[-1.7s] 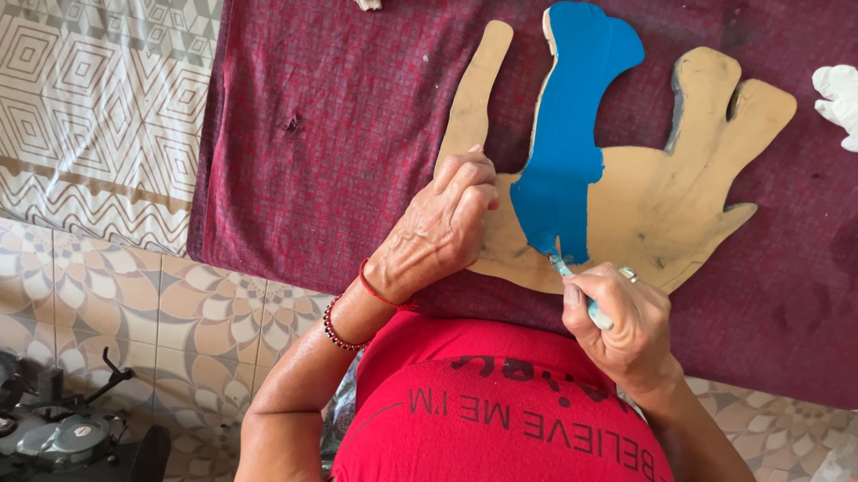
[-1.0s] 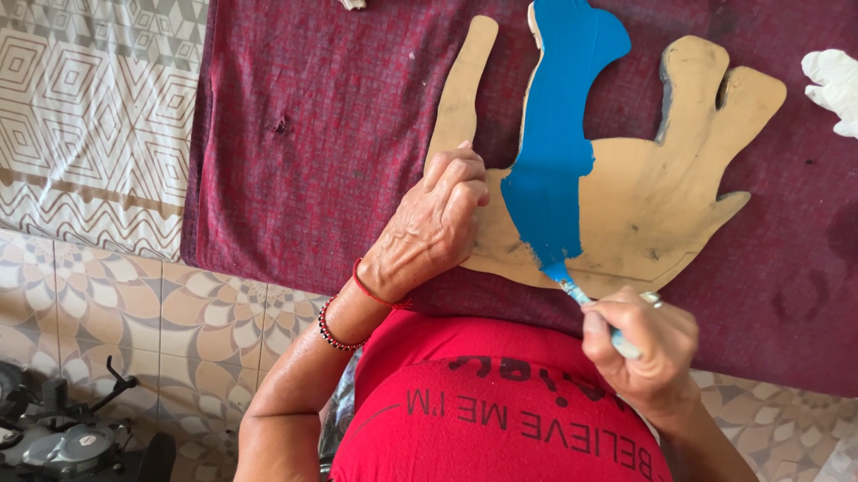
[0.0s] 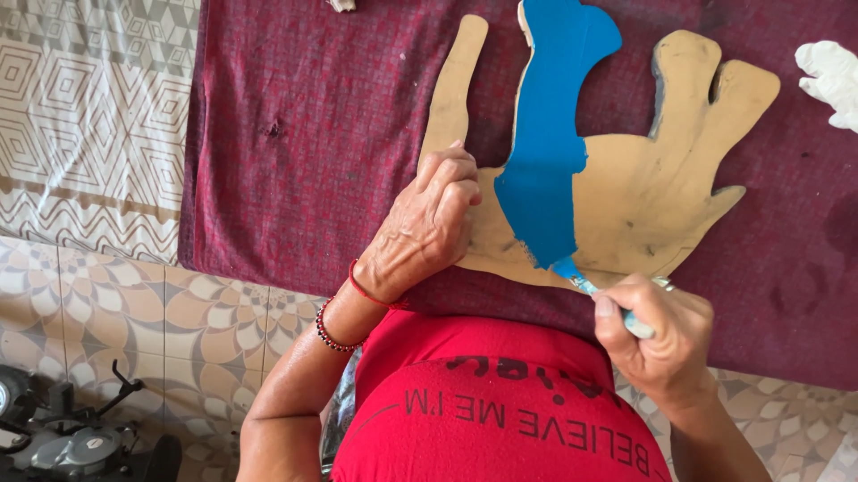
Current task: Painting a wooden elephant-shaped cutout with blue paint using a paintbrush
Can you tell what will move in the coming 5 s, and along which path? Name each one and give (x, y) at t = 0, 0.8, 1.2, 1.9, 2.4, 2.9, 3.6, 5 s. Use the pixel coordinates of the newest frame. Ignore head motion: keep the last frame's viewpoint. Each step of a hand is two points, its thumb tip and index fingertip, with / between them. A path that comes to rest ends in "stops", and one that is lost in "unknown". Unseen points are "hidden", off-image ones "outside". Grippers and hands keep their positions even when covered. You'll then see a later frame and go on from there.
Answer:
paintbrush with pale handle: (602, 297) (607, 253) (615, 283) (551, 228) (536, 220) (530, 210) (539, 212) (633, 167)
left hand: (462, 198)/(474, 200) (462, 195)/(473, 198) (453, 189)/(472, 200) (457, 190)/(473, 194) (451, 186)/(469, 192) stops
right hand: (600, 297)/(606, 306) (608, 252)/(608, 255) (616, 279)/(622, 292) (552, 230)/(554, 230) (536, 220)/(534, 220) (532, 210)/(531, 211) (543, 210)/(541, 212) (645, 167)/(638, 170)

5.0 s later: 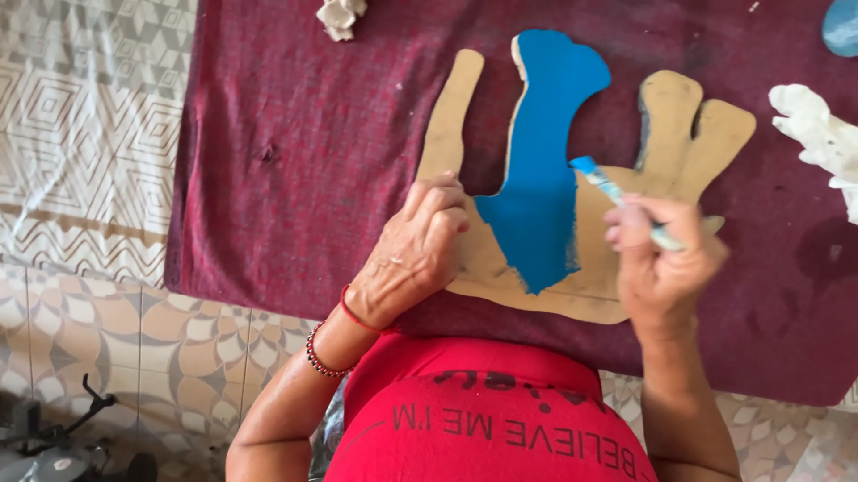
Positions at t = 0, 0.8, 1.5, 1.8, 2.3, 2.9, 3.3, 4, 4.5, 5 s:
paintbrush with pale handle: (623, 202) (606, 214) (610, 215) (621, 217) (629, 230) (609, 239) (609, 250) (601, 200) (569, 277) (635, 79)
right hand: (635, 203)/(628, 204) (608, 214)/(602, 218) (614, 216)/(611, 220) (624, 218)/(619, 217) (632, 227)/(635, 237) (613, 238)/(608, 241) (613, 251)/(607, 256) (595, 219)/(604, 199) (561, 294)/(567, 273) (635, 92)/(638, 71)

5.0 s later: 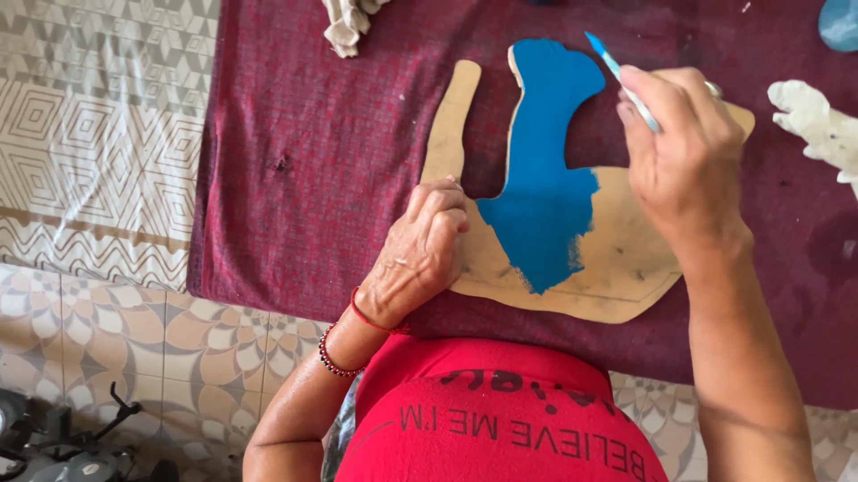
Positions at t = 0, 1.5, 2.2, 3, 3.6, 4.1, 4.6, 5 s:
paintbrush with pale handle: (622, 80) (554, 264) (546, 230) outside (633, 78) (617, 145) (654, 160) (704, 170)
blue paint jar with black label: hidden outside outside outside (599, 64) (571, 140) (569, 144) (580, 158)
left hand: (442, 217)/(462, 226) (444, 209)/(458, 225) (446, 209)/(458, 225) outside (585, 94)/outside (564, 179)/(536, 53) (553, 178)/(530, 70) (560, 190)/(547, 80)
right hand: (623, 93)/(624, 73) (555, 284)/(551, 259) (543, 255)/(542, 229) outside (625, 68)/(625, 44) (602, 128)/(593, 118) (695, 145)/(666, 146) (767, 154)/(733, 160)

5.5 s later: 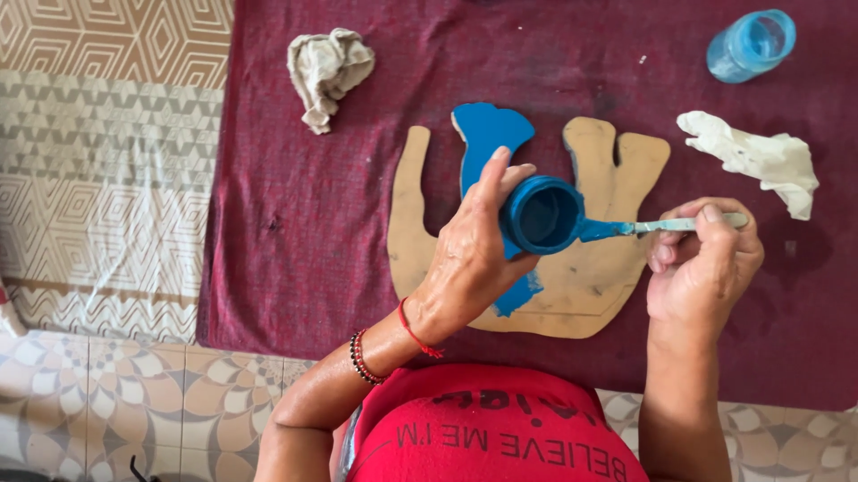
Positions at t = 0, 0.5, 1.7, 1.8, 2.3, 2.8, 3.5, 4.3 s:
paintbrush with pale handle: (661, 225) (650, 196) (633, 181) (629, 160) (616, 150) (609, 140) (621, 159) (647, 155)
blue paint jar with black label: (542, 217) (465, 147) (555, 35) (544, 35) stops
left hand: (535, 250)/(504, 163) (485, 184)/(397, 92) (561, 84)/outside (557, 94)/outside (453, 223)/(451, 205) stops
right hand: (702, 217)/(687, 221) (667, 207)/(661, 192) (643, 185)/(644, 185) (638, 169)/(639, 165) (626, 155)/(624, 154) (617, 144)/(615, 143) (631, 160)/(637, 165) (657, 159)/(657, 159)

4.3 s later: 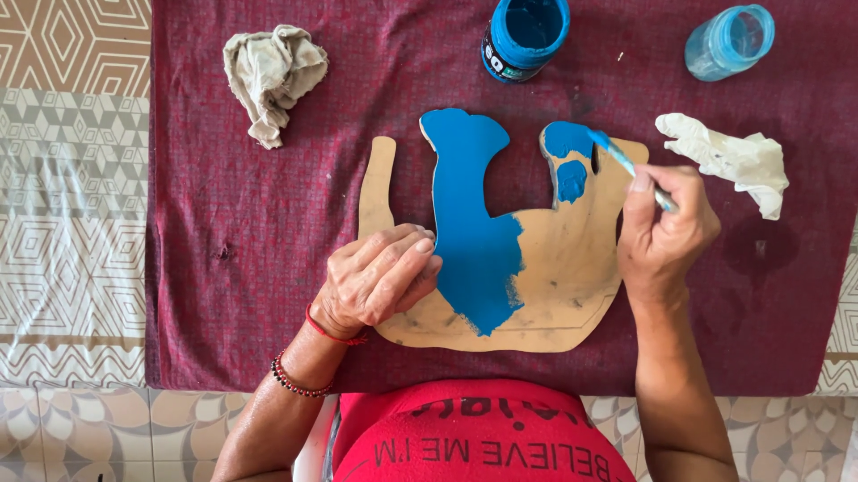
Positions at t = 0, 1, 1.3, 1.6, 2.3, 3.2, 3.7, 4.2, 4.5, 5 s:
paintbrush with pale handle: (633, 170) (631, 204) (596, 154) (584, 162) (591, 182) (603, 245) (595, 175) (600, 240) (611, 182) (597, 186)
right hand: (645, 175)/(643, 173) (649, 204)/(647, 214) (608, 167)/(605, 159) (593, 173)/(592, 164) (604, 190)/(602, 184) (611, 250)/(615, 249) (606, 185)/(605, 181) (606, 240)/(612, 244) (630, 185)/(626, 189) (610, 188)/(610, 188)

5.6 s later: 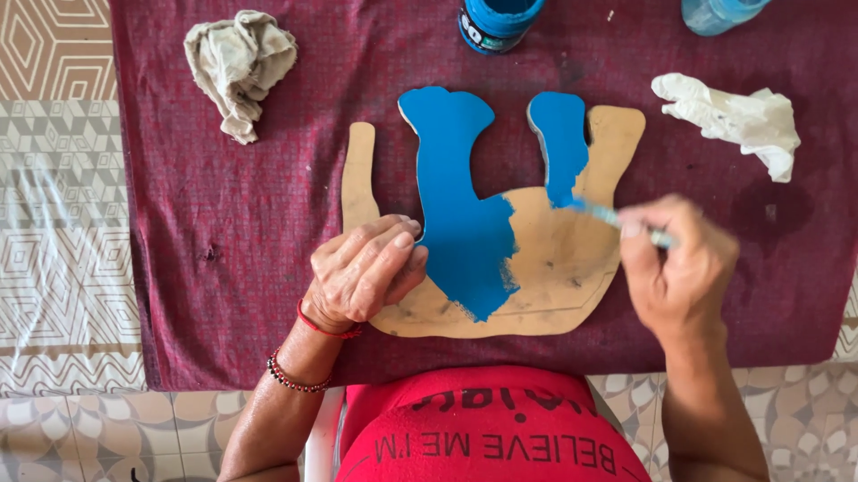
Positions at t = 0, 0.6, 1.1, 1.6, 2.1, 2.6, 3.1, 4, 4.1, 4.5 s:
paintbrush with pale handle: (615, 221) (612, 183) (615, 222) (621, 174) (603, 222) (613, 262) (632, 179) (660, 131) (664, 125) (700, 134)
right hand: (632, 217)/(635, 220) (621, 186)/(622, 188) (623, 225)/(624, 226) (634, 179)/(631, 175) (612, 224)/(616, 227) (614, 259)/(623, 267) (637, 154)/(644, 174) (663, 109)/(678, 120) (666, 101)/(679, 113) (725, 131)/(717, 132)

